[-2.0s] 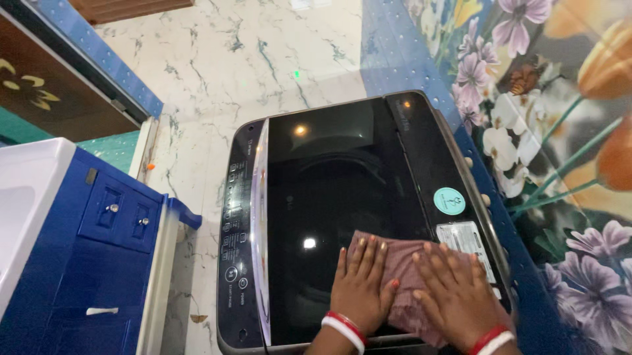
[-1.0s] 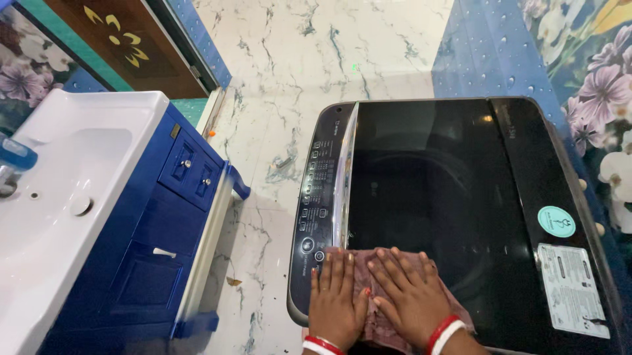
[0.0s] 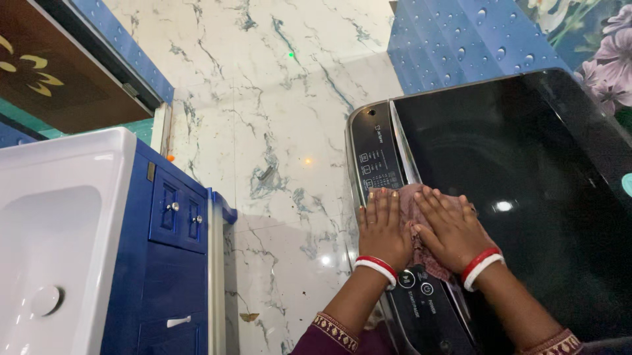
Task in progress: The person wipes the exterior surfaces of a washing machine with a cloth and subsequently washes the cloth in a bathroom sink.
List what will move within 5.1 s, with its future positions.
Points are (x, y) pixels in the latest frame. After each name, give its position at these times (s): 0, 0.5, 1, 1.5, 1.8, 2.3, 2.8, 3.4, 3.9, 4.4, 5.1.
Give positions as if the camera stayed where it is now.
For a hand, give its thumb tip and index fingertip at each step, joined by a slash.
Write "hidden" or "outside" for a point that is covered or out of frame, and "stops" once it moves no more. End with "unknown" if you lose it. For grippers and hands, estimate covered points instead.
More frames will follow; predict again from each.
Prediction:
pink cloth: (415, 225) (423, 254) (415, 212) (435, 292) (423, 236) (402, 169) (405, 201) (401, 140) (399, 134) (380, 136) (367, 130)
left hand: (408, 224)/(392, 193) (420, 247)/(409, 212) (411, 207)/(396, 178) (426, 287)/(406, 252) (415, 234)/(399, 205) (397, 167)/(388, 140) (397, 198)/(397, 167) (396, 135)/(396, 113) (385, 121)/(381, 129) (371, 132)/(372, 142) (369, 147)/(390, 126)
right hand: (417, 230)/(421, 195) (427, 257)/(433, 219) (419, 216)/(425, 185) (451, 307)/(452, 268) (423, 237)/(421, 198) (404, 172)/(413, 143) (411, 213)/(428, 186) (403, 142)/(414, 118) (392, 117)/(398, 104) (378, 107)/(382, 110) (364, 126)/(390, 115)

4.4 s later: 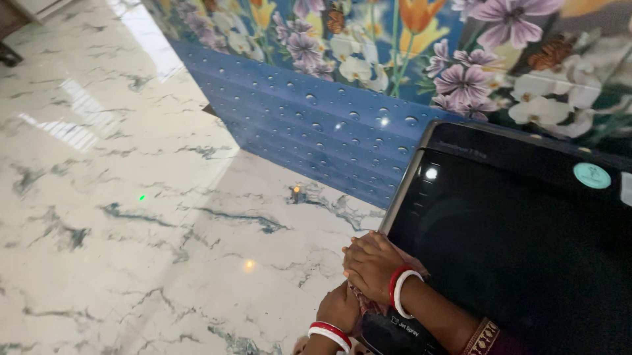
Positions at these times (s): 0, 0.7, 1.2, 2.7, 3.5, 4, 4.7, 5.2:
pink cloth: (367, 286) (367, 310) (387, 280) (401, 196) (410, 174) (464, 169) (439, 189) (422, 217)
left hand: (352, 286)/(356, 286) (379, 314)/(368, 270) (385, 269)/(378, 235) (401, 185)/(410, 163) (411, 164)/(421, 142) (466, 157)/(476, 136) (442, 181)/(460, 164) (424, 217)/(445, 195)
right hand: (348, 273)/(346, 263) (371, 321)/(384, 290) (388, 278)/(408, 255) (402, 197)/(420, 175) (410, 171)/(429, 153) (465, 165)/(485, 149) (441, 189)/(466, 169) (420, 228)/(446, 208)

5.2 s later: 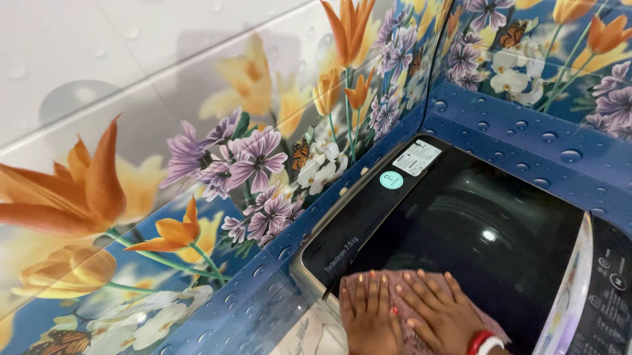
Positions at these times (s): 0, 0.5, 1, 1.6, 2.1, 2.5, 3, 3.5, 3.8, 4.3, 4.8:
pink cloth: (399, 314) (397, 241) (407, 261) (427, 330) (418, 294) (412, 258) (441, 309) (433, 314) (437, 285) (495, 302) (505, 347)
left hand: (394, 309)/(379, 278) (392, 233)/(378, 214) (404, 262)/(391, 231) (427, 319)/(405, 274) (415, 276)/(403, 248) (407, 248)/(392, 223) (435, 290)/(418, 258) (431, 298)/(410, 266) (432, 274)/(408, 249) (493, 285)/(461, 261) (496, 335)/(463, 309)
right hand: (412, 322)/(401, 289) (403, 236)/(396, 214) (414, 264)/(408, 235) (437, 326)/(426, 295) (423, 291)/(415, 261) (413, 255)/(409, 229) (441, 306)/(436, 271) (437, 312)/(427, 278) (440, 283)/(424, 254) (498, 294)/(474, 262) (518, 347)/(484, 309)

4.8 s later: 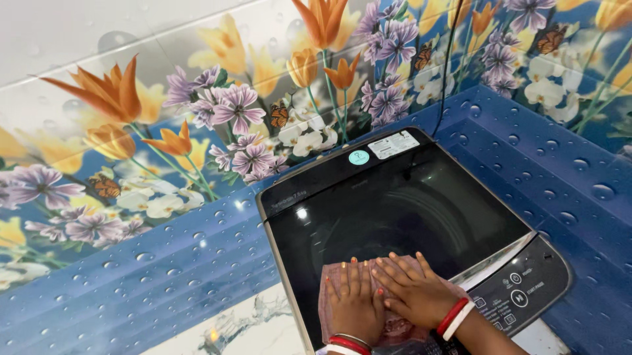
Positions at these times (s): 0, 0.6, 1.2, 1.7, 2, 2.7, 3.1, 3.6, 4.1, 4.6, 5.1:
pink cloth: (381, 302) (379, 272) (465, 237) (422, 244) (395, 221) (374, 171) (408, 163) (431, 180) (460, 208) (435, 176) (403, 154)
left hand: (378, 291)/(364, 265) (377, 262)/(360, 239) (466, 231)/(444, 208) (419, 251)/(392, 231) (388, 222)/(360, 208) (369, 164)/(349, 155) (404, 153)/(385, 143) (431, 173)/(409, 159) (468, 211)/(445, 187) (434, 166)/(416, 152) (398, 144)/(384, 132)
right hand: (388, 304)/(378, 269) (385, 272)/(372, 241) (482, 243)/(473, 211) (440, 245)/(420, 219) (400, 217)/(378, 201) (379, 166)/(364, 152) (411, 159)/(399, 144) (437, 180)/(422, 159) (474, 217)/(464, 188) (439, 172)/(429, 155) (405, 148)/(396, 134)

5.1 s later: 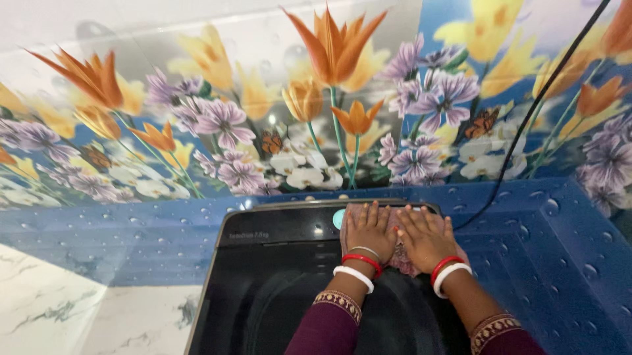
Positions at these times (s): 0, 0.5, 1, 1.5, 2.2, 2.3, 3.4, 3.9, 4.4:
pink cloth: (396, 240) (377, 269) (390, 320) (412, 262) (337, 251) (328, 265) (333, 279) (269, 244) (260, 241)
left hand: (393, 226)/(386, 204) (374, 260)/(362, 235) (391, 312)/(376, 275) (414, 256)/(405, 229) (336, 243)/(324, 220) (326, 257)/(313, 233) (330, 275)/(329, 243) (266, 240)/(265, 216) (256, 236)/(253, 213)
right hand: (400, 233)/(400, 210) (381, 266)/(380, 239) (403, 327)/(398, 287) (420, 261)/(420, 234) (338, 247)/(339, 223) (329, 259)/(330, 234) (338, 278)/(349, 251) (267, 242)/(278, 221) (257, 239)/(266, 217)

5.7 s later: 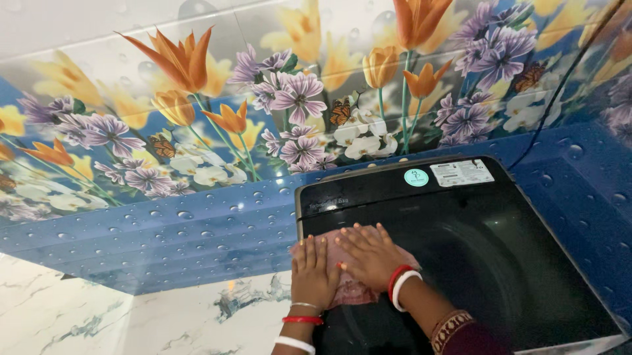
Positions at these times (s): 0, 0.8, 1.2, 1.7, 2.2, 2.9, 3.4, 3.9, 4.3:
pink cloth: (346, 266) (358, 272) (355, 320) (348, 344) (440, 345) (558, 338) (531, 311) (480, 343) (409, 336)
left hand: (337, 265)/(322, 238) (356, 267)/(343, 238) (356, 316)/(345, 283) (343, 333)/(325, 301) (437, 342)/(413, 299) (570, 345)/(533, 299) (537, 306)/(511, 267) (480, 349)/(462, 304) (403, 335)/(386, 292)
right hand: (343, 266)/(339, 238) (363, 273)/(362, 242) (360, 323)/(358, 284) (347, 350)/(339, 309) outside/(444, 314) (566, 350)/(563, 308) (540, 316)/(530, 277) (492, 354)/(478, 304) (412, 342)/(406, 301)

